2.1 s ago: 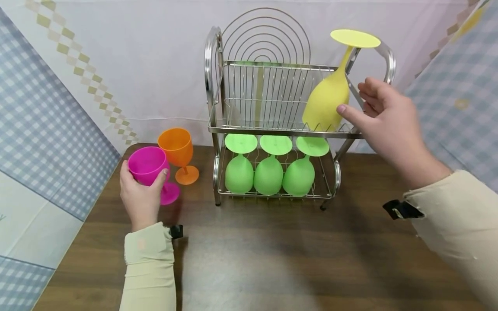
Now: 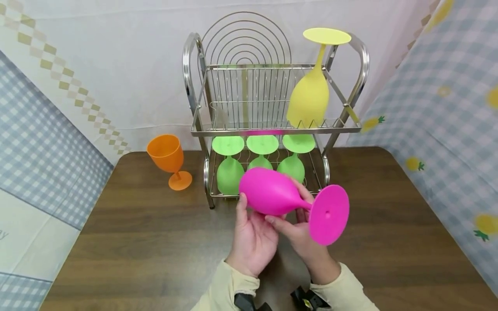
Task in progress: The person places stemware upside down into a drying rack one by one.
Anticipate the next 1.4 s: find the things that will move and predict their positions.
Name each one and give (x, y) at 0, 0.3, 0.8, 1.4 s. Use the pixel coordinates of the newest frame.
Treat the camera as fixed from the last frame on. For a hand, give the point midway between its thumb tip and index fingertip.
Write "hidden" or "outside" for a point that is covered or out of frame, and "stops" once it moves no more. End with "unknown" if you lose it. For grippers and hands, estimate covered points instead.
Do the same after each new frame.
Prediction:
pink plastic goblet: (282, 196) (294, 184) (296, 120) (279, 73)
left hand: (257, 188) (247, 191) (208, 180) (214, 180)
right hand: (277, 195) (289, 180) (296, 139) (281, 85)

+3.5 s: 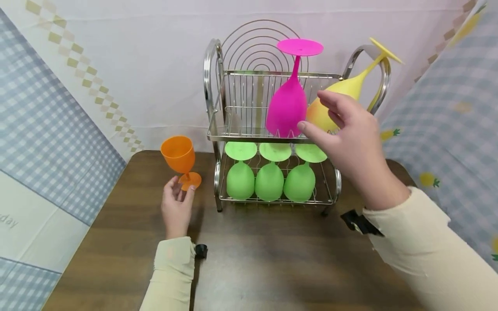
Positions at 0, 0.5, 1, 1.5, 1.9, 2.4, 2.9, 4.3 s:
orange plastic goblet: (181, 159) (180, 158) (176, 158) (176, 162) (208, 183) (250, 190) (286, 205) (280, 85)
left hand: (188, 181) (179, 157) (176, 152) (171, 152) (193, 172) (231, 182) (264, 199) (216, 184)
right hand: (308, 110) (325, 187) (321, 213) (308, 218) (296, 219) (278, 222) (286, 203) (278, 90)

